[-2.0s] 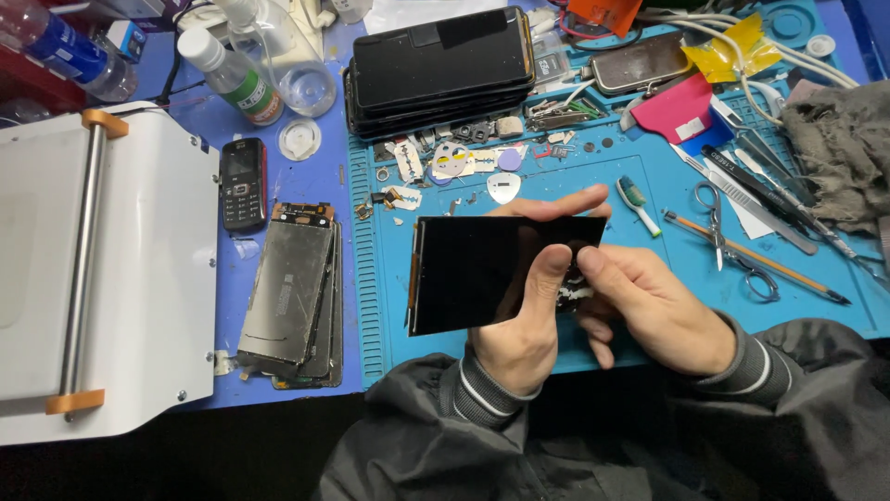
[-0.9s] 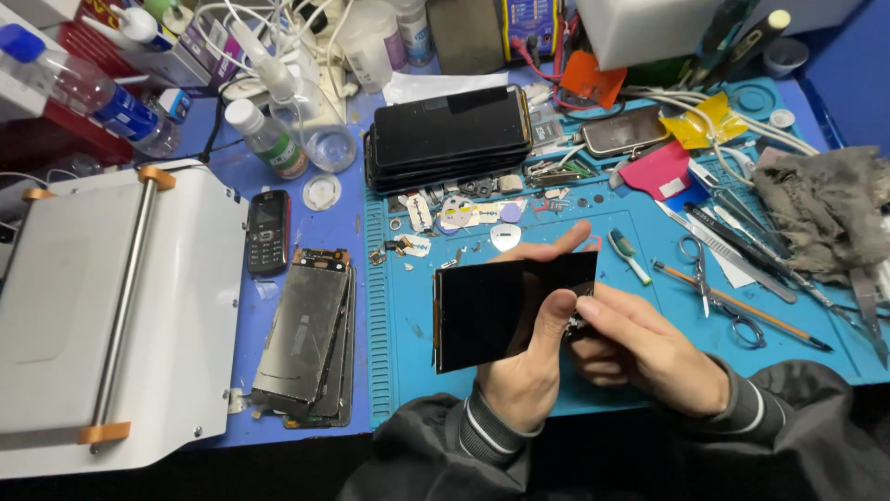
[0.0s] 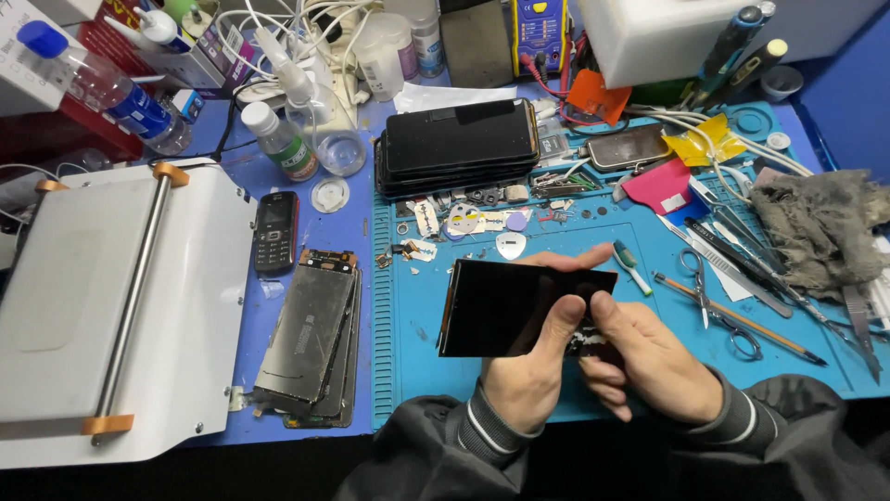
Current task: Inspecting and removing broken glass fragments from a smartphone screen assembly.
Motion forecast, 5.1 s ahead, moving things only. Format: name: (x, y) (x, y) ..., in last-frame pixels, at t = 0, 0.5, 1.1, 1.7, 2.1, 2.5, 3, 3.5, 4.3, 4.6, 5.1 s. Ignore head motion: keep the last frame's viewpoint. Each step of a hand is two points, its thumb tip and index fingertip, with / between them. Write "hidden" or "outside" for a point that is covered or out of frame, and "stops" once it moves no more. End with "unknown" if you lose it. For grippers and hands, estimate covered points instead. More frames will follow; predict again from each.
black smartphone screen panel: (526, 309) (505, 302) (504, 306) (498, 309) (497, 315) (504, 312) (503, 315) (503, 315) (496, 316) (487, 306) (449, 300)
left hand: (574, 296)/(578, 268) (538, 279)/(554, 255) (536, 281)/(555, 254) (534, 285)/(548, 257) (534, 287)/(543, 260) (542, 290)/(556, 264) (539, 289)/(549, 267) (541, 287)/(553, 268) (530, 288)/(545, 271) (515, 281)/(528, 267) (466, 267)/(493, 246)
right hand: (591, 297)/(613, 378) (570, 324)/(576, 341) (576, 315)/(534, 286) (569, 317)/(534, 306) (578, 311)/(542, 303) (581, 312)/(557, 332) (581, 303)/(584, 338) (576, 309)/(590, 343) (574, 316)/(588, 350) (568, 321)/(592, 360) (576, 322)/(590, 371)

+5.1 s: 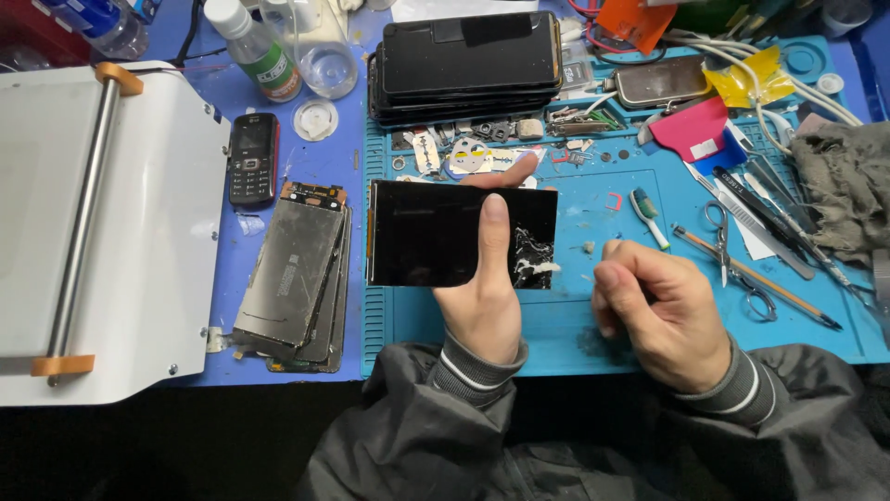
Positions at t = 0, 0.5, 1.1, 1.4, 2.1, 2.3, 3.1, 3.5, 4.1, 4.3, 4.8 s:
black smartphone screen panel: (463, 235) (466, 241) (469, 242) (470, 242) (472, 241) (472, 241) (510, 245) (546, 286) (552, 263) (546, 263) (541, 251)
left hand: (487, 196)/(520, 173) (495, 208)/(515, 185) (501, 211)/(514, 192) (504, 212)/(514, 191) (508, 210)/(520, 192) (507, 210)/(517, 193) (565, 220)/(577, 195) (607, 266)/(613, 238) (621, 251)/(621, 217) (619, 257)/(618, 221) (609, 240)/(612, 212)
right hand: (603, 266)/(610, 320) (606, 236)/(596, 220) (597, 241)/(584, 213) (596, 241)/(605, 238) (590, 245)/(568, 249) (581, 253)/(571, 239) (622, 246)/(565, 244) (608, 269)/(576, 279) (610, 249)/(581, 242) (606, 262)/(576, 223) (604, 266)/(567, 232)

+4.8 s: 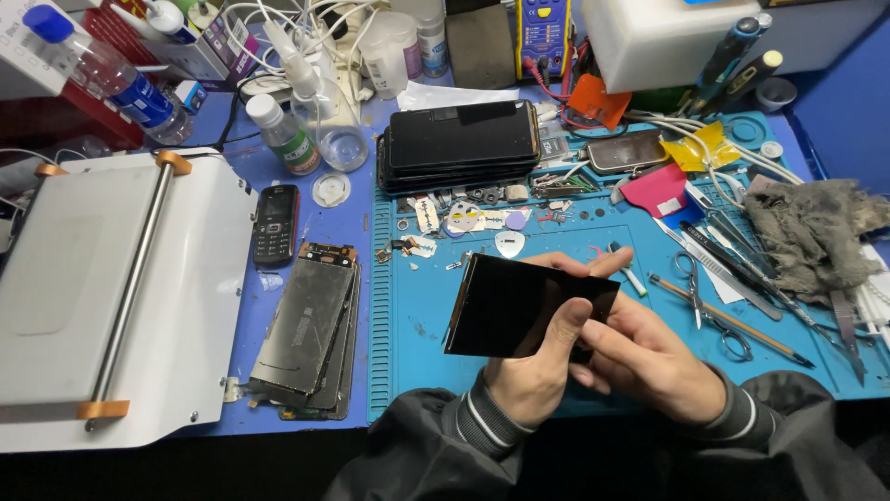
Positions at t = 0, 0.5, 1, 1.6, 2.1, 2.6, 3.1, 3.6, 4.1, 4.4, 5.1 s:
black smartphone screen panel: (530, 310) (525, 307) (544, 298) (532, 300) (534, 302) (524, 298) (521, 299) (520, 301) (522, 302) (528, 311) (520, 304)
left hand: (580, 299)/(584, 276) (583, 298)/(579, 275) (568, 288)/(577, 232) (554, 284)/(570, 259) (559, 287)/(586, 265) (545, 283)/(568, 265) (540, 283)/(566, 263) (538, 284)/(559, 264) (539, 284)/(561, 264) (555, 293)/(576, 267) (543, 283)/(564, 263)
right hand: (589, 324)/(555, 294) (582, 324)/(550, 278) (597, 286)/(576, 294) (583, 299)/(579, 318) (588, 298)/(597, 337) (603, 310)/(575, 334) (576, 334)/(573, 336) (576, 340)/(552, 315) (579, 333)/(551, 313) (600, 308)/(590, 350) (576, 318)/(591, 342)

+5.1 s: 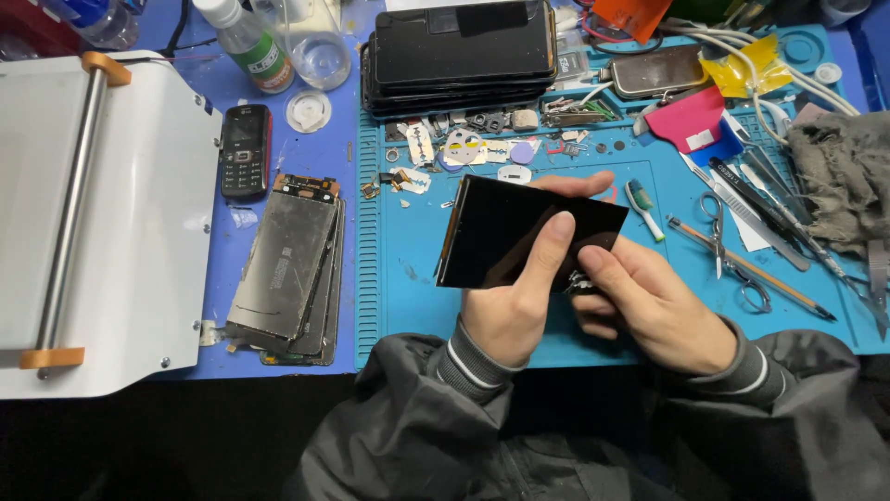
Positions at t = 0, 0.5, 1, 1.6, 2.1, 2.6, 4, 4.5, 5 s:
left hand: (564, 213)/(591, 188) (574, 223)/(603, 195) (565, 216)/(590, 189) (559, 212)/(584, 185) (562, 222)/(588, 194) (566, 218)/(586, 190) (555, 211)/(569, 181) (576, 219)/(594, 186) (577, 219)/(594, 184)
right hand: (589, 255)/(603, 281) (598, 251)/(605, 290) (612, 249)/(605, 286) (593, 285)/(575, 277) (587, 288)/(597, 309) (582, 270)/(593, 297) (576, 280)/(599, 308) (579, 267)/(597, 297) (593, 265)/(580, 284)

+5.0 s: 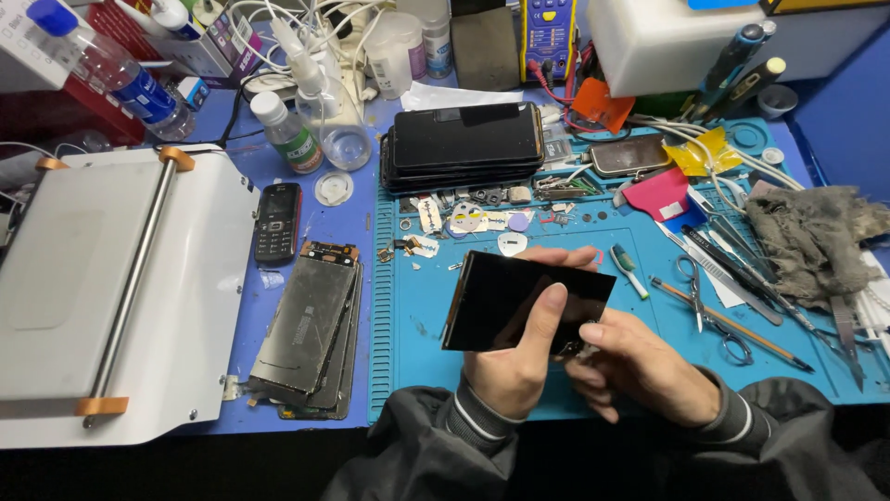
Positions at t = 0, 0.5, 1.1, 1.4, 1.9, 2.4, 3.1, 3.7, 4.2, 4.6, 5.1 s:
black smartphone screen panel: (527, 306) (516, 291) (517, 291) (519, 299) (519, 297) (516, 298) (510, 292) (510, 299) (500, 294) stops
left hand: (556, 287)/(569, 257) (534, 268)/(548, 249) (530, 264)/(557, 257) (541, 274)/(565, 262) (534, 268)/(554, 259) (536, 271)/(561, 264) (530, 273)/(542, 252) (532, 280)/(543, 250) (517, 272)/(533, 252) (512, 269)/(531, 251) (511, 269)/(526, 251)
right hand: (580, 328)/(571, 347) (572, 341)/(565, 353) (568, 337)/(558, 366) (585, 325)/(557, 368) (576, 332)/(560, 368) (569, 330)/(566, 378) (568, 314)/(582, 343) (560, 319)/(583, 344) (587, 297)/(578, 342) (580, 305)/(571, 344) (580, 304)/(563, 329)

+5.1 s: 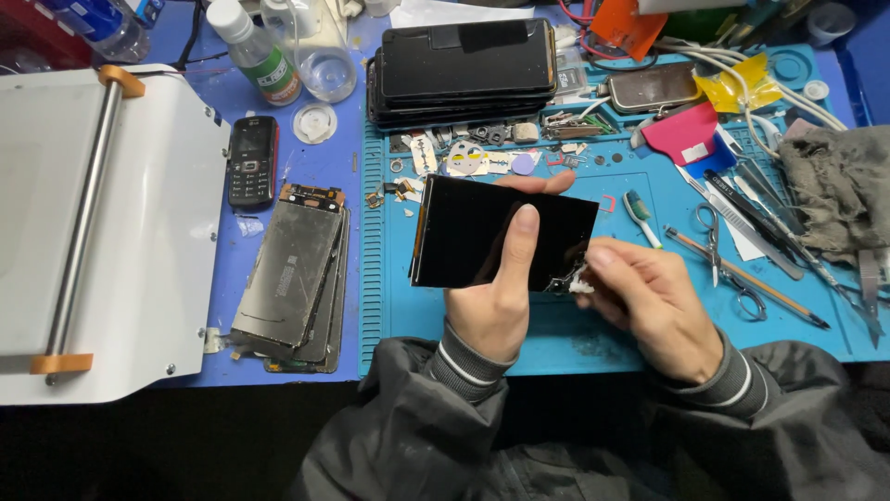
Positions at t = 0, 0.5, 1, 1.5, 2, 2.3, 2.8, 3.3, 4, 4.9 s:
black smartphone screen panel: (503, 237) (503, 238) (499, 236) (504, 239) (505, 243) (518, 249) (510, 247) (501, 239) (502, 239) (517, 251)
left hand: (526, 209)/(543, 188) (526, 212)/(543, 190) (522, 208)/(540, 189) (530, 215)/(546, 193) (530, 216)/(545, 195) (553, 219)/(580, 195) (544, 211)/(563, 196) (527, 206)/(543, 189) (529, 205)/(554, 191) (552, 221)/(570, 204)
right hand: (594, 251)/(572, 277) (592, 256)/(587, 290) (582, 265)/(563, 275) (584, 273)/(552, 264) (582, 282)/(545, 244) (596, 251)/(601, 296) (592, 260)/(578, 316) (583, 262)/(584, 298) (586, 260)/(582, 303) (587, 257)/(575, 308)

